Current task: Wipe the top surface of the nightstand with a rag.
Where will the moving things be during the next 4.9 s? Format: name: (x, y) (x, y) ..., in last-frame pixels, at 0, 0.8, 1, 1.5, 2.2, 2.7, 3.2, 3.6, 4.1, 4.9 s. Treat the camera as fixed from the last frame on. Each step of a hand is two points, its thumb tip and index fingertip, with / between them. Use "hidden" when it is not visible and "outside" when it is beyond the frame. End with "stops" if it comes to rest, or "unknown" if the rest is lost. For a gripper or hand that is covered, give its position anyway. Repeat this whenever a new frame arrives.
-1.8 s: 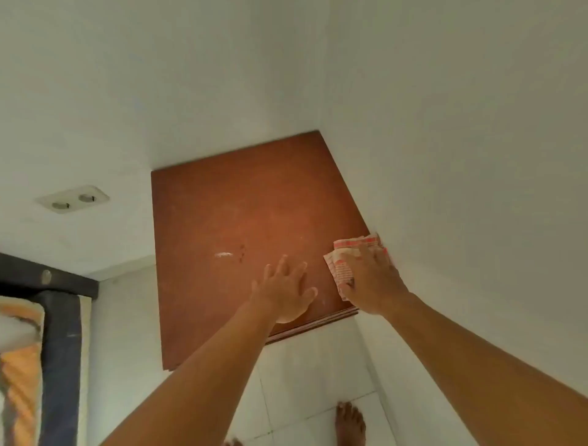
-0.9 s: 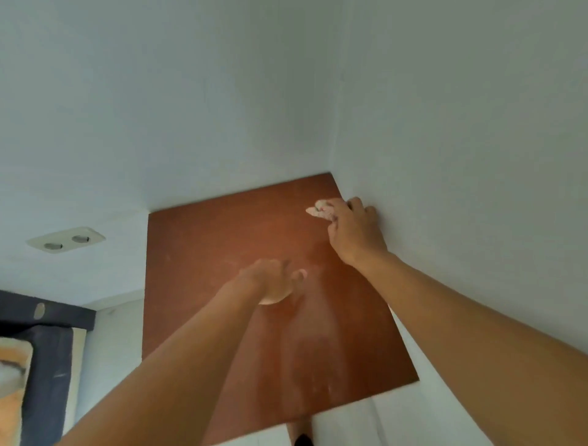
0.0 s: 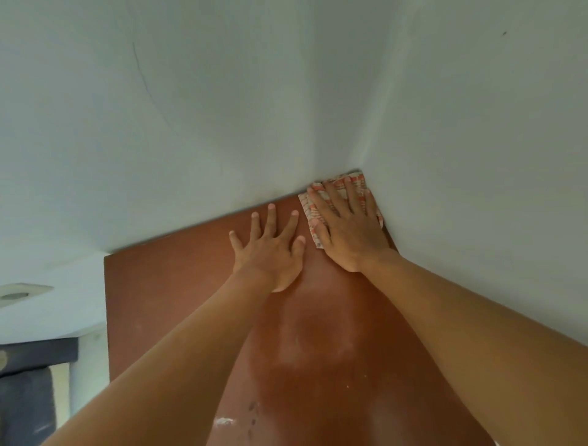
white rag with orange stripes: (340, 204) (395, 327) (423, 389) outside outside (289, 219) (298, 218) (301, 229) (340, 336) outside
left hand: (300, 235)/(295, 208) (351, 313)/(333, 276) (370, 372)/(346, 325) outside/(341, 409) (334, 430)/(305, 366) (267, 265)/(253, 236) (255, 260)/(250, 233) (257, 260)/(250, 234) (296, 350)/(279, 311) outside
right hand: (317, 219)/(316, 185) (364, 338)/(365, 294) (392, 403)/(391, 353) outside outside/(438, 445) (291, 234)/(284, 199) (277, 228)/(275, 197) (278, 239)/(277, 207) (312, 352)/(310, 307) outside

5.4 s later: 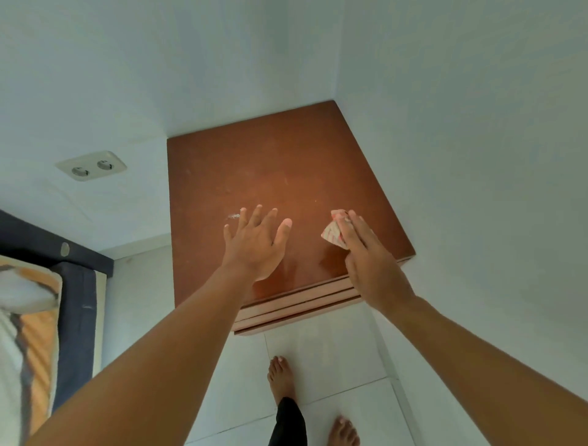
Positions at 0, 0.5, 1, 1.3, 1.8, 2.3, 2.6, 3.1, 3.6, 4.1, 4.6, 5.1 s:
white rag with orange stripes: (337, 232) (260, 109) (262, 127) (262, 128) (274, 157) (302, 238) (314, 276) (284, 247) (220, 120) (225, 138) (226, 147) (237, 194)
left hand: (287, 221)/(275, 208) (241, 140)/(236, 138) (234, 134)/(233, 130) (235, 135)/(233, 130) (243, 153)/(233, 146) (246, 222)/(237, 209) (247, 256)/(235, 238) (228, 229)/(216, 214) (196, 155)/(193, 150) (200, 147)/(197, 139) (199, 145)/(197, 139) (204, 193)/(199, 182)
right hand: (353, 251)/(341, 217) (271, 122)/(262, 95) (252, 132)/(250, 114) (251, 134)/(252, 115) (258, 167)/(262, 143) (286, 256)/(288, 223) (319, 303)/(303, 272) (302, 257)/(288, 231) (230, 125)/(222, 108) (217, 143)/(214, 126) (215, 155)/(216, 136) (224, 207)/(226, 181)

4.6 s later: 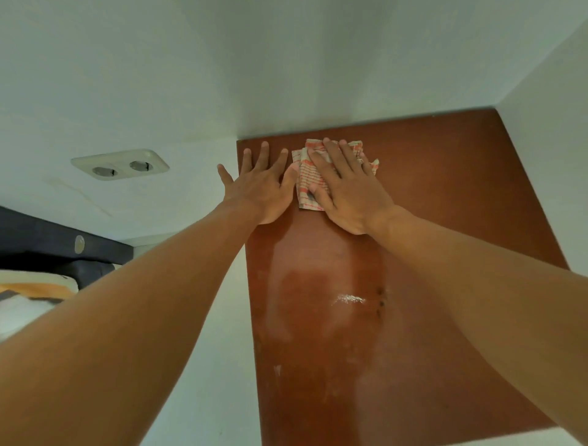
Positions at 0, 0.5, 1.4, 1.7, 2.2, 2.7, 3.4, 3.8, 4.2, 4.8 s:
white rag with orange stripes: (332, 172) (356, 266) outside outside (283, 197) (275, 157) (277, 168) (291, 232) (310, 356) outside
left hand: (294, 166)/(283, 147) (307, 259)/(290, 228) (310, 436)/(285, 377) (295, 421)/(268, 361) (248, 248)/(237, 218) (242, 168)/(242, 148) (247, 166)/(245, 146) (258, 205)/(242, 184) (272, 326)/(258, 289) (265, 435)/(251, 371)
right hand: (315, 185)/(316, 149) (336, 286)/(337, 237) outside outside (308, 220)/(283, 179) (260, 171)/(256, 139) (257, 184)/(257, 149) (267, 255)/(266, 213) (287, 393)/(280, 331) outside

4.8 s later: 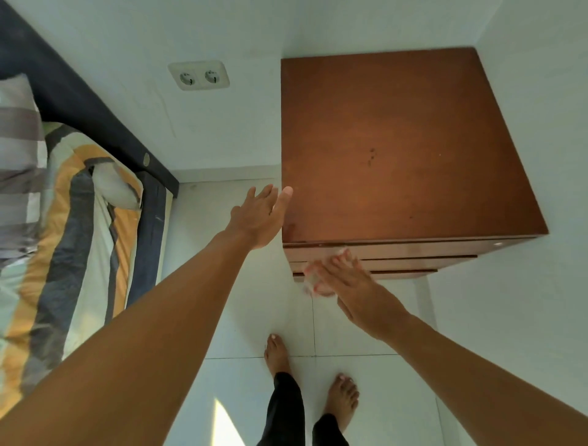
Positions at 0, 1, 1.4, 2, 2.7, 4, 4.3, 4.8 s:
white rag with orange stripes: (330, 274) (289, 55) (302, 62) (306, 76) (308, 171) (378, 256) (398, 287) (408, 276)
left hand: (288, 190)/(279, 186) (279, 65)/(271, 70) (295, 59)/(289, 46) (321, 84)/(307, 61) (324, 181)/(299, 157) (380, 263)/(365, 230) (397, 332)/(388, 262) (398, 267)/(396, 257)
right hand: (342, 294)/(322, 268) (305, 64)/(294, 43) (337, 77)/(338, 58) (346, 101)/(349, 79) (355, 173)/(349, 151) (373, 268)/(378, 241) (414, 282)/(424, 297) (401, 299)/(411, 265)

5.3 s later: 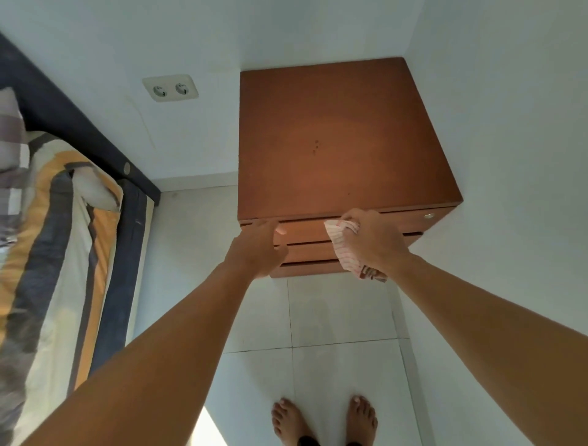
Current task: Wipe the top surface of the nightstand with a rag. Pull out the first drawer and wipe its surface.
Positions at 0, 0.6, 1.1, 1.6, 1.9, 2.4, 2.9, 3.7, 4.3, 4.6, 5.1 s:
white rag with orange stripes: (351, 250) (339, 261) (337, 263) (340, 256) (277, 214) (284, 238) (357, 232) (437, 221) (428, 292) (325, 232) (317, 238)
wooden drawer with a round lock: (347, 226) (347, 226) (349, 228) (354, 238) (354, 239) (355, 238) (349, 241) stops
left hand: (282, 245)/(284, 231) (278, 242)/(258, 210) (265, 239)/(257, 209) (260, 239)/(257, 209) (241, 257)/(242, 226) (253, 252)/(247, 230) (314, 243)/(296, 222) (322, 241)/(303, 218) (293, 258)/(281, 234) (272, 253)/(260, 226) (271, 262)/(262, 234)
right hand: (345, 223)/(341, 218) (314, 245)/(329, 208) (314, 246)/(328, 207) (326, 245)/(332, 202) (296, 225)/(281, 202) (267, 264)/(266, 234) (341, 253)/(341, 225) (431, 248)/(429, 215) (446, 280)/(442, 279) (341, 249)/(326, 225) (299, 259)/(301, 232)

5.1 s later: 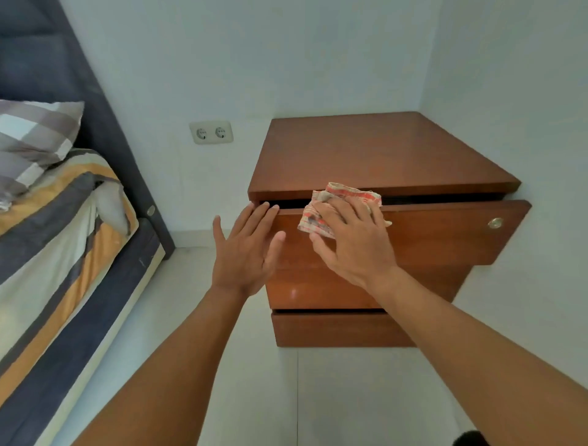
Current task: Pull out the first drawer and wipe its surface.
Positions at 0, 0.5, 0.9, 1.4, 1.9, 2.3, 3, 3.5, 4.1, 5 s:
white rag with orange stripes: (340, 209) (456, 203) (493, 194) (353, 214) (483, 208) (448, 217) (408, 250) (483, 242) (485, 204) (384, 304)
left hand: (280, 230)/(274, 207) (287, 233)/(274, 205) (289, 232)/(274, 204) (287, 238)/(273, 207) (291, 238)/(274, 207) (295, 239)/(273, 207) (297, 241)/(274, 209) (301, 242)/(274, 210) (300, 242)/(274, 211) (308, 287)/(290, 249)
right hand: (317, 234)/(321, 207) (438, 212)/(438, 199) (494, 207)/(477, 191) (327, 230)/(337, 199) (467, 224)/(477, 198) (444, 242)/(457, 206) (380, 267)/(401, 236) (468, 262)/(488, 234) (474, 219)/(480, 198) (367, 288)/(378, 250)

